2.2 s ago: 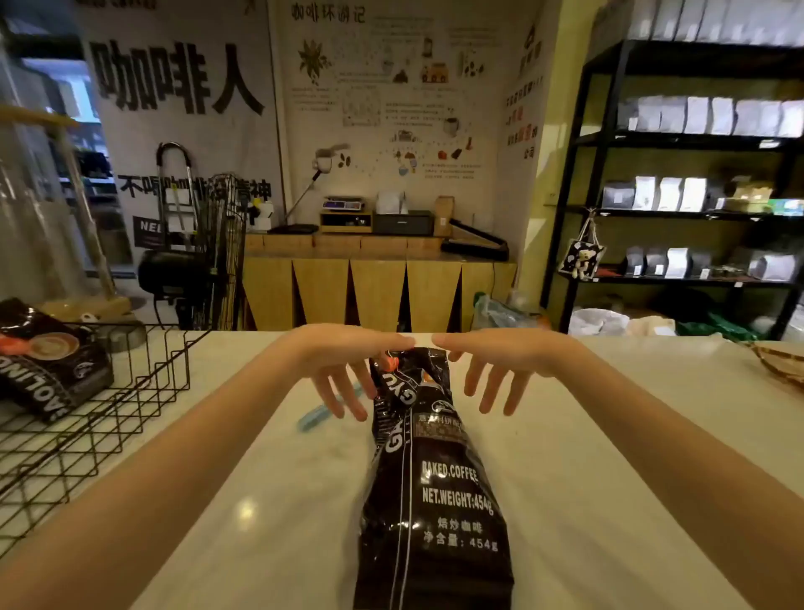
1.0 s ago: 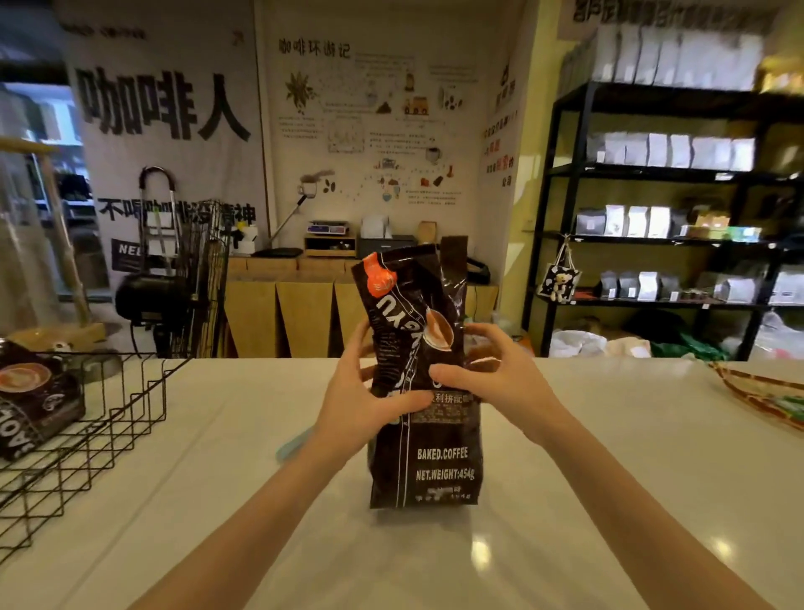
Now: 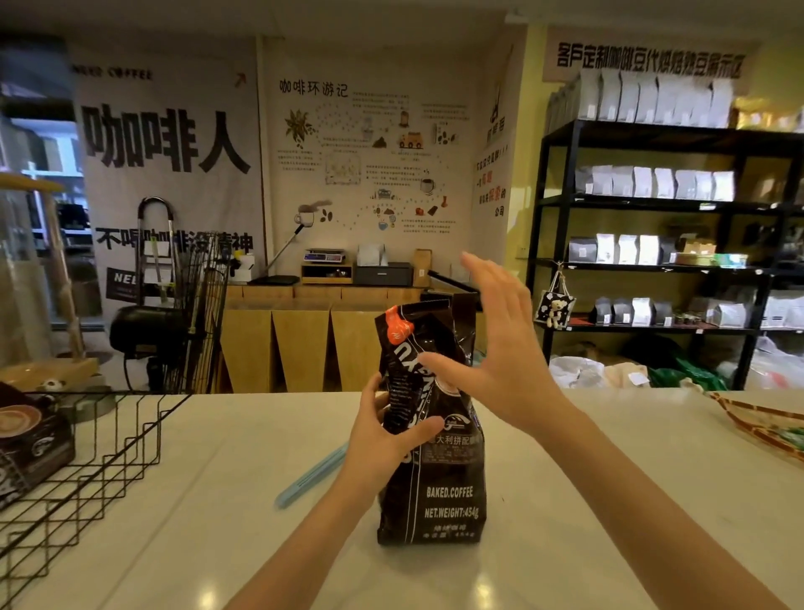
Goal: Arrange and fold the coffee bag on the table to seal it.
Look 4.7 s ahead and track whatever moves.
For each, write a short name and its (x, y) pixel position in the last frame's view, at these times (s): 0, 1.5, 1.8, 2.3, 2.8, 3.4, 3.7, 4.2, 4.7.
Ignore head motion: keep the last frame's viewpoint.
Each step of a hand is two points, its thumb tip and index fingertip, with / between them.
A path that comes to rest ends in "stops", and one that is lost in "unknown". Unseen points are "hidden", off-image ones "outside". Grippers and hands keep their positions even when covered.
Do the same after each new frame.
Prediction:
dark brown coffee bag: (431, 424) (452, 434) (459, 439) (457, 436) (462, 430) (467, 432) (468, 434) (474, 437) (474, 434)
left hand: (444, 418)/(387, 364) (405, 396)/(427, 412) (412, 405)/(435, 413) (458, 452)/(432, 432) (448, 454)/(432, 428) (453, 439)/(435, 421) (444, 437)/(437, 422) (442, 415)/(437, 418) (441, 419)/(439, 418)
right hand: (418, 350)/(456, 258) (407, 313)/(419, 314) (410, 317)/(428, 318) (405, 326)/(396, 309) (427, 336)/(415, 331) (431, 351)/(430, 342) (428, 339)/(434, 336) (444, 340)/(446, 322) (447, 320)/(447, 313)

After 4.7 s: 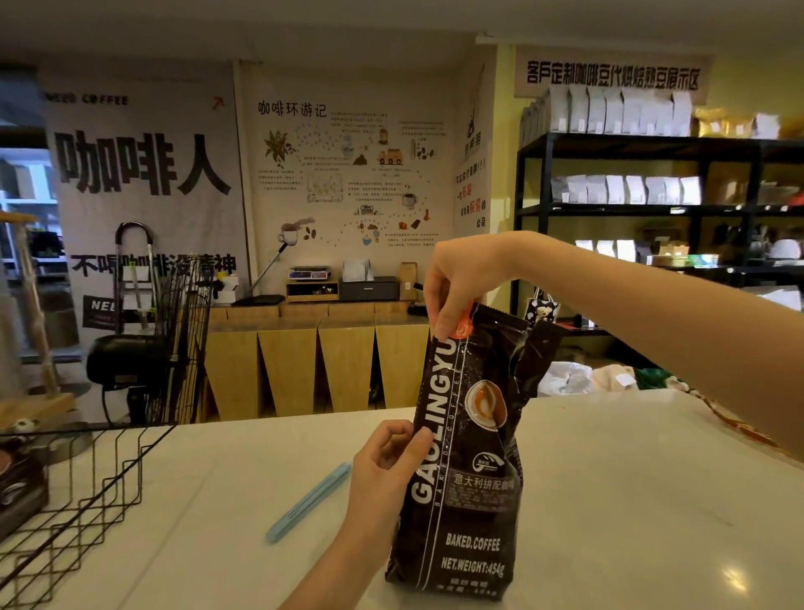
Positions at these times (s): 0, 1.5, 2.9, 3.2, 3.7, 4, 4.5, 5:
dark brown coffee bag: (467, 453) (448, 463) (433, 458) (437, 450) (435, 447) (437, 443) (443, 442) (444, 442)
left hand: (433, 439)/(431, 438) (438, 373)/(427, 359) (470, 289)/(459, 298) (492, 296)/(484, 302) (481, 288)/(470, 295) (489, 290)/(479, 304) (499, 293)/(487, 303) (504, 294)/(487, 301)
right hand: (434, 338)/(434, 331) (493, 394)/(470, 407) (438, 478)/(438, 433) (447, 462)/(450, 423) (462, 454)/(467, 456) (458, 453)/(464, 444) (474, 443)/(456, 433) (478, 424)/(459, 412)

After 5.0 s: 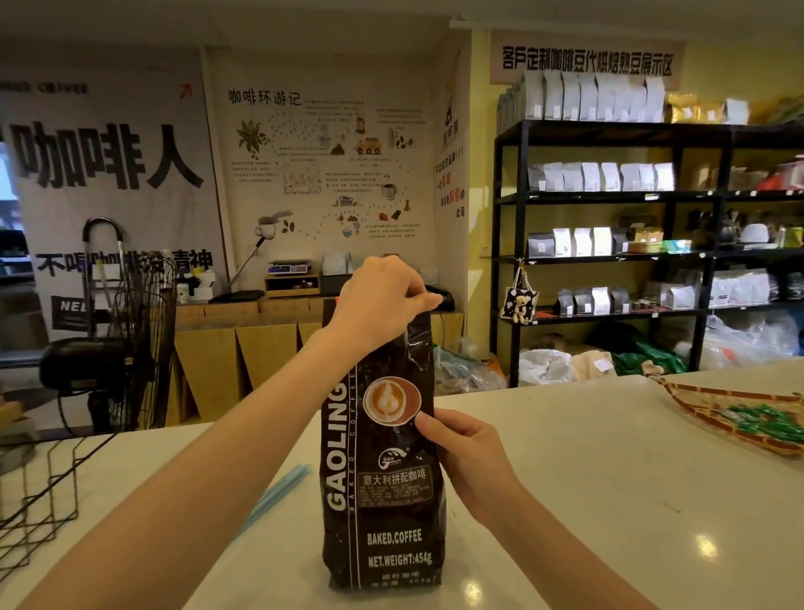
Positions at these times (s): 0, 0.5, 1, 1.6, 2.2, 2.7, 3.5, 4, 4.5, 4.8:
dark brown coffee bag: (382, 445) (383, 447) (378, 446) (380, 447) (375, 451) (380, 449) (379, 451) (372, 476) (374, 472) (378, 469)
left hand: (443, 288)/(429, 296) (387, 424)/(368, 391) (380, 422)/(360, 397) (367, 388)/(366, 388) (340, 359)/(362, 367) (346, 311)/(357, 330) (352, 376)/(350, 331) (351, 386)/(350, 370) (348, 370)/(349, 370) (345, 363)/(361, 375)
right hand: (416, 426)/(402, 413) (401, 429)/(407, 394) (393, 420)/(394, 389) (379, 400)/(382, 383) (393, 361)/(385, 365) (377, 317)/(384, 317) (399, 376)/(401, 350) (397, 377)/(392, 355) (399, 370)/(397, 363) (403, 367)/(399, 362)

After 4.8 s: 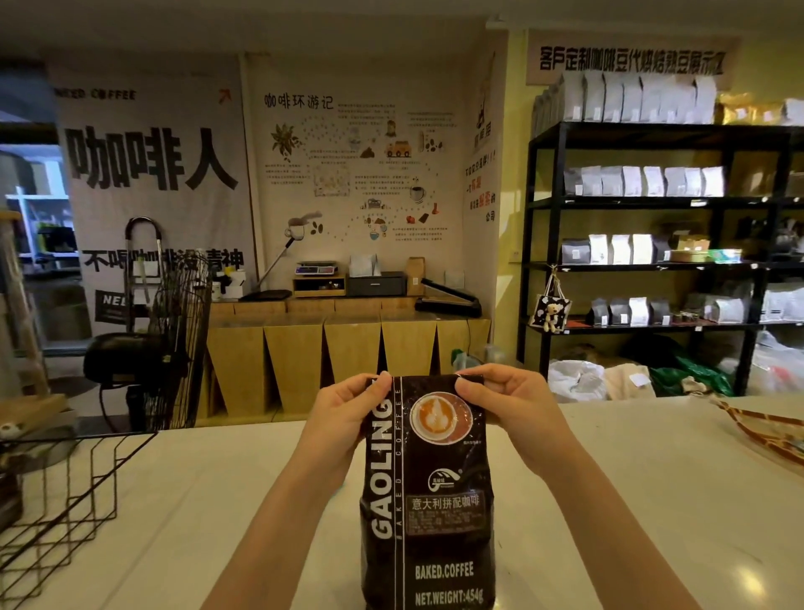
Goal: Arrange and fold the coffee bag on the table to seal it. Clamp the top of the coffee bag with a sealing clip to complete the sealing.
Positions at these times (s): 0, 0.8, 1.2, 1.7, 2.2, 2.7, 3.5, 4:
dark brown coffee bag: (428, 497) (433, 517) (430, 515) (427, 510) (429, 511) (428, 516) (411, 524) (413, 529)
light blue sealing clip: (308, 509) (308, 509) (308, 509) (292, 523) (309, 449) (324, 406) (407, 441) (414, 414)
left hand: (394, 378)/(410, 392) (386, 371)/(412, 384) (367, 368)/(397, 383) (276, 559)/(254, 537) (293, 454)/(290, 458) (288, 415)/(311, 430) (353, 357)/(343, 425) (346, 361)/(350, 429)
right hand: (455, 385)/(451, 380) (440, 382)/(437, 388) (448, 374)/(435, 384) (430, 402)/(432, 387) (434, 397)/(435, 384) (438, 398)/(439, 386) (418, 402)/(418, 392) (459, 352)/(417, 367)

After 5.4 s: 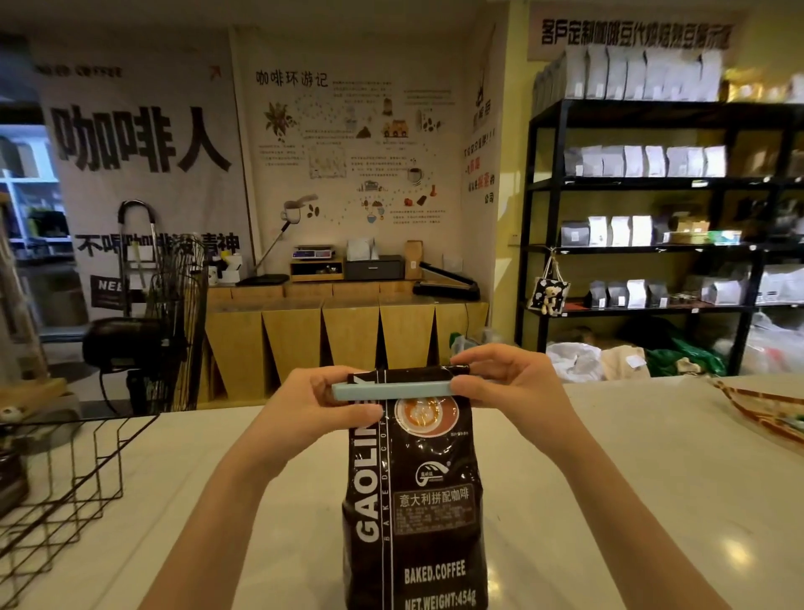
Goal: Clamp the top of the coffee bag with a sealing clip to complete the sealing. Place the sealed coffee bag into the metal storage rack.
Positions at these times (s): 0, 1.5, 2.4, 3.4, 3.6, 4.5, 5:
dark brown coffee bag: (415, 497) (415, 501) (410, 522) (407, 506) (392, 497) outside outside
light blue sealing clip: (400, 390) (421, 386) (404, 392) (409, 386) (389, 379) outside outside
left hand: (387, 411)/(388, 394) (478, 386)/(476, 362) (468, 378)/(467, 358) (401, 495)/(387, 453) (376, 472)/(369, 445) outside outside
right hand: (454, 382)/(453, 362) (475, 392)/(462, 371) (466, 389)/(451, 371) (430, 469)/(423, 432) (411, 497)/(404, 461) outside outside

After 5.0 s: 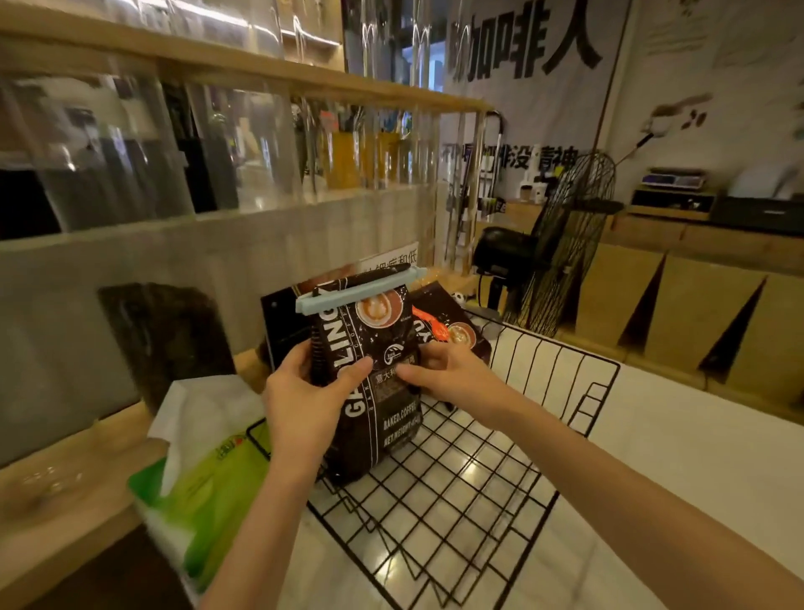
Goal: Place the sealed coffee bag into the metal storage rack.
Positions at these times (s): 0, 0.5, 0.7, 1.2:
light blue sealing clip: (361, 291) (349, 292) (344, 296) (343, 295)
left hand: (371, 358)/(335, 331) (366, 364)/(327, 336) (381, 384)/(317, 334) (371, 378)/(287, 331)
right hand: (396, 367)/(393, 356) (388, 369)/(382, 356) (384, 375)/(380, 357) (389, 379)/(402, 330)

